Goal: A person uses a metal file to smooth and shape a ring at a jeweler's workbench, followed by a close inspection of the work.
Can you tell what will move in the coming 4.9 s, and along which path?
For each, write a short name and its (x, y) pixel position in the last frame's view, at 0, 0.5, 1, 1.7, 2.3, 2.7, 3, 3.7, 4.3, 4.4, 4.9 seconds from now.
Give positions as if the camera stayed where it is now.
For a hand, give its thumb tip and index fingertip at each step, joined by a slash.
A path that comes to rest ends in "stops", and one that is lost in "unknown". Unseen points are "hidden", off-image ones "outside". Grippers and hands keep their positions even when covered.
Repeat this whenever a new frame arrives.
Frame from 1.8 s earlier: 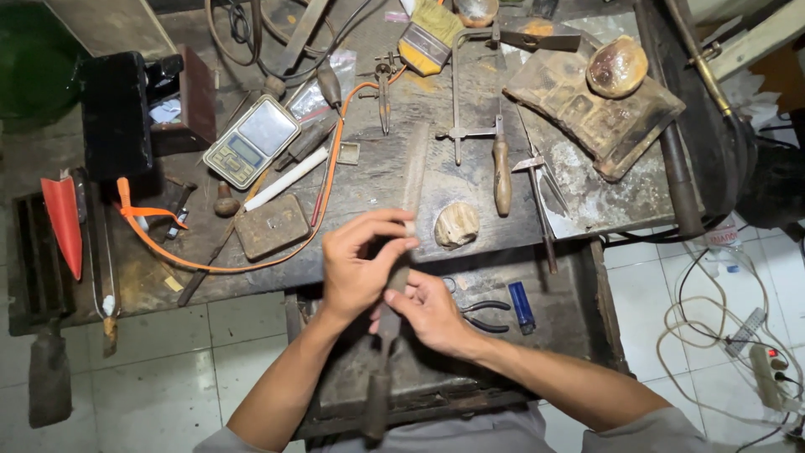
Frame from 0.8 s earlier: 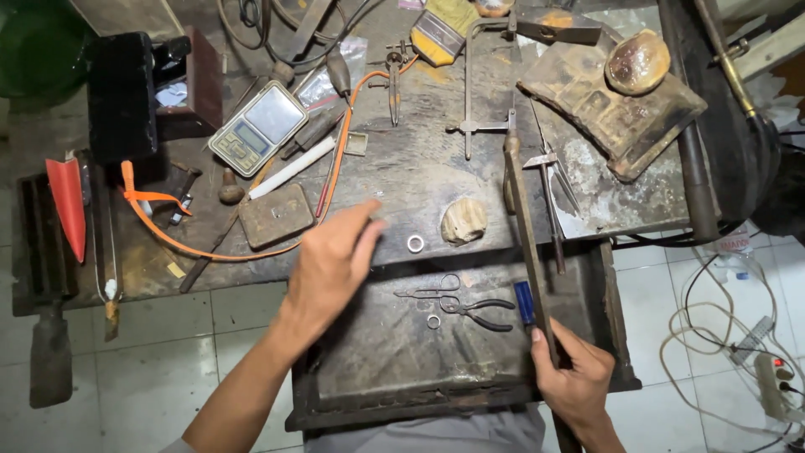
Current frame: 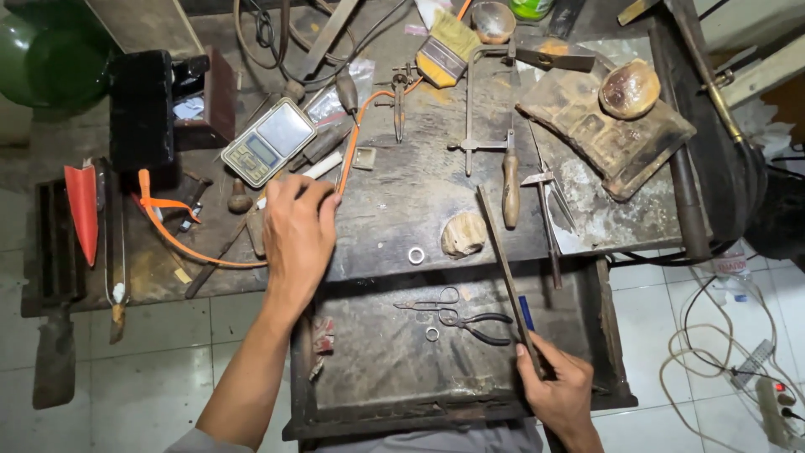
jeweler's saw with wooden handle: (509, 141) (509, 141) (509, 141) (509, 141) (509, 141) (509, 141) (493, 139) (463, 125) stops
left hand: (334, 196)/(334, 192) (329, 181)/(338, 170) (327, 184)/(338, 164) (336, 190)/(322, 168) (413, 215)/(415, 211) (483, 176)/(491, 164) (456, 144)/(459, 150) (499, 132)/(523, 125) (461, 228)/(461, 224) (458, 237)/(457, 232) (458, 241)/(455, 238)

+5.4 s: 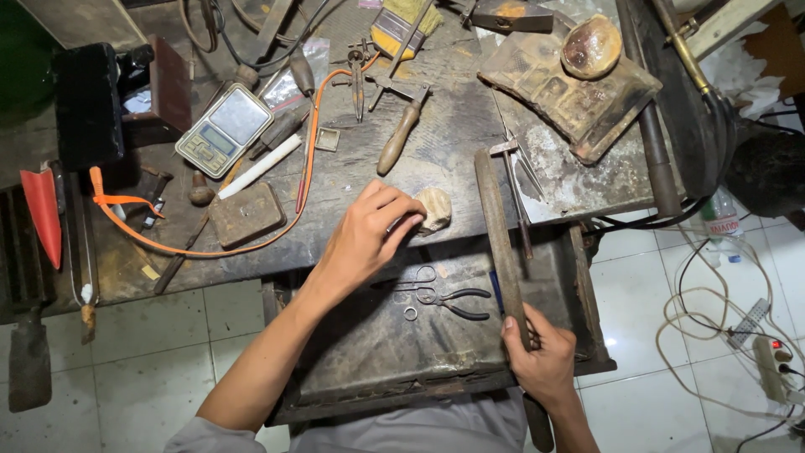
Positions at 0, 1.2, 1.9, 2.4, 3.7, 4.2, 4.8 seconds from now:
long metal file with dark handle: (512, 302) (512, 300) (512, 299) (497, 296) stops
left hand: (422, 218)/(420, 215) (422, 221)/(416, 218) (419, 225)/(417, 216) (425, 294)/(396, 301) (374, 314)/(414, 294) (404, 295)/(404, 275) (394, 182)/(378, 162)
right hand: (508, 320)/(511, 304) (508, 319)/(502, 313) (495, 322)/(505, 303) (485, 315)/(490, 295) (509, 292)/(507, 278) stops

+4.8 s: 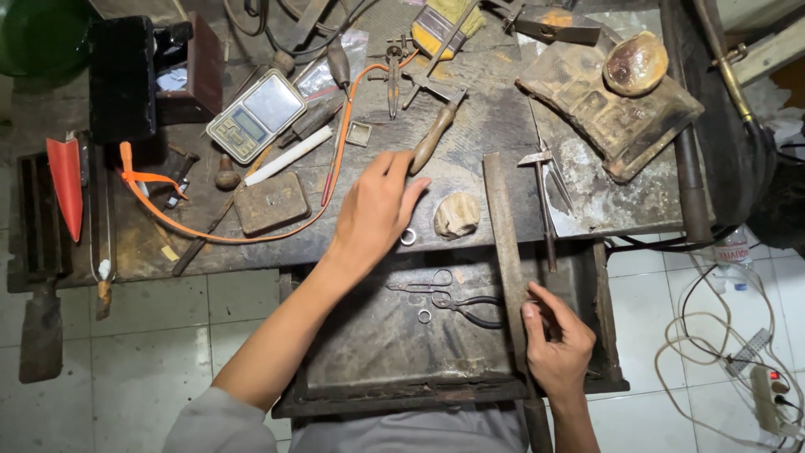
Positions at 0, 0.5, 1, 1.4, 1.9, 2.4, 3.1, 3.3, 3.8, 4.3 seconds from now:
long metal file with dark handle: (516, 305) (516, 304) (515, 304) (514, 305) (515, 303) (516, 304) (501, 328) (495, 347) (480, 299) (474, 259)
silver ring: (407, 237) (407, 237) (407, 237) (407, 237) (426, 226) (441, 219) stops
jeweler's saw with wooden handle: (455, 98) (456, 104) (422, 84) stops
left hand: (427, 183)/(413, 162) (439, 142)/(427, 143) (416, 130)/(398, 128) (411, 140)/(384, 132) (430, 234)/(428, 217) (449, 233)/(443, 212) (440, 212)/(441, 207) (439, 211)/(438, 210) (441, 210)/(441, 209) (441, 210)/(442, 201)
right hand: (528, 306)/(532, 286) (527, 305)/(533, 284) (526, 303)/(531, 284) (525, 303)/(530, 284) (525, 303)/(529, 282) (524, 304)/(534, 280) (507, 348)/(505, 312) (498, 364)/(497, 329) (479, 306)/(477, 273) (472, 253)/(463, 224)

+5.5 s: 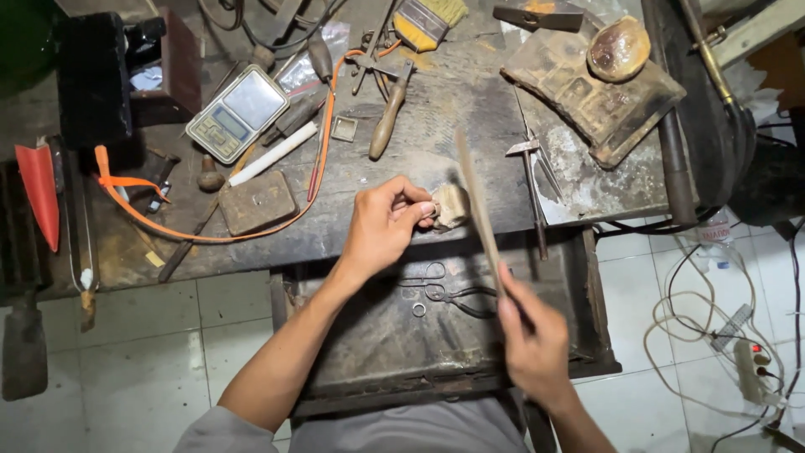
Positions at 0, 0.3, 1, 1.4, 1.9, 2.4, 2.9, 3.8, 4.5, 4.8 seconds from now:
long metal file with dark handle: (501, 281) (481, 331) (450, 244) (499, 313) (468, 271) (489, 313) (462, 253) (479, 335) (463, 269) (462, 250)
right hand: (502, 304)/(503, 271) (478, 340)/(479, 309) (448, 238)/(442, 207) (500, 327)/(500, 291) (463, 268)/(457, 232) (488, 324)/(485, 290) (456, 245)/(445, 215) (478, 345)/(478, 309) (462, 266)/(455, 234) (453, 230)/(444, 200)

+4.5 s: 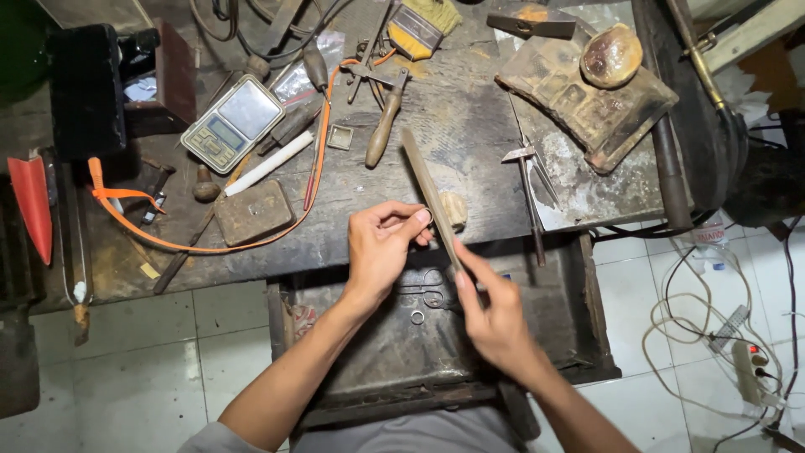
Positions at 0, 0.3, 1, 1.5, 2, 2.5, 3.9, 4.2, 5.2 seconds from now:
long metal file with dark handle: (463, 277) (461, 258) (466, 265) (488, 349) (458, 259) (463, 274) (474, 339) (459, 255) (460, 259)
right hand: (461, 274)/(453, 242) (452, 238)/(443, 208) (456, 259)/(447, 229) (490, 363)/(491, 328) (450, 245)/(441, 215) (462, 269)/(456, 236) (472, 348)/(471, 313) (451, 249)/(441, 220) (452, 245)/(441, 216)

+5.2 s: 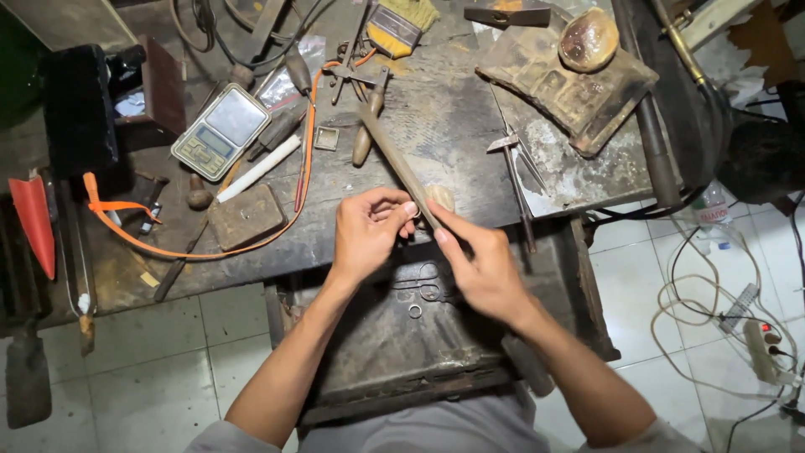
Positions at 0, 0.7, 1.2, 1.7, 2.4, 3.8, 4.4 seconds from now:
long metal file with dark handle: (449, 247) (449, 244) (497, 289) (492, 298) (491, 302) (477, 289) (470, 328)
left hand: (413, 206)/(414, 198) (414, 205)/(415, 205) (405, 220)/(420, 211) (417, 233)/(418, 205) (411, 207)/(415, 198) stops
right hand: (441, 234)/(428, 206) (435, 232)/(425, 198) (494, 298)/(500, 270) (481, 301)/(494, 269) (476, 311)/(495, 271) (479, 302)/(477, 268) (471, 339)/(469, 306)

